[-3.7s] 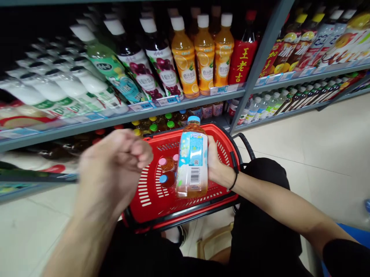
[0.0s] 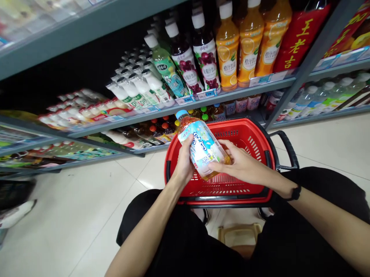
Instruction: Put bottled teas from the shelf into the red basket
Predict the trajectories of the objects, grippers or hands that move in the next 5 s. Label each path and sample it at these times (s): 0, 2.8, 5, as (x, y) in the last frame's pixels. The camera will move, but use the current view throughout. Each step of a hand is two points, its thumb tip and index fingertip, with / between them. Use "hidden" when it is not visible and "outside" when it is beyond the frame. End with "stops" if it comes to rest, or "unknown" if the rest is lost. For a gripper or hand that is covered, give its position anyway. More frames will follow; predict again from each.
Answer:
blue-capped tea bottle with light blue label: (202, 148) (221, 164) (193, 163)
left hand: (192, 134)/(199, 136) (224, 166)/(221, 161) (187, 187)/(196, 184)
right hand: (209, 168)/(212, 145) (249, 151)/(248, 149) (245, 104)/(253, 104)

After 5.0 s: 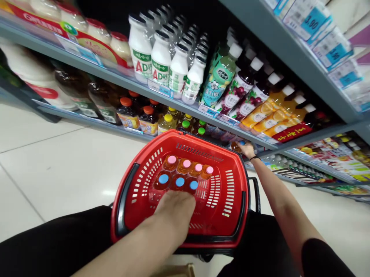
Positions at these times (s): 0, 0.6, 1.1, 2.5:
blue-capped tea bottle with light blue label: (237, 147) (283, 176) (279, 199) (247, 177)
left hand: (177, 223)/(187, 218) (193, 206)/(196, 203) (251, 225)/(250, 170) (244, 200)/(250, 176)
right hand: (238, 143)/(242, 146) (283, 168)/(293, 176) (328, 184)/(324, 192) (244, 169)/(247, 174)

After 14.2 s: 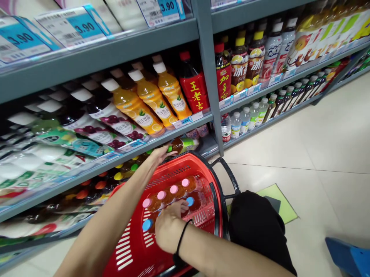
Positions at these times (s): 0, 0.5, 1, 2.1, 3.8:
green-capped tea bottle with green label: (184, 145) (202, 143) (144, 174) (68, 259) (87, 250)
left hand: (173, 142)/(173, 143) (190, 141)/(187, 143) (73, 186)/(87, 182) (28, 264)/(41, 226) (94, 252)/(82, 222)

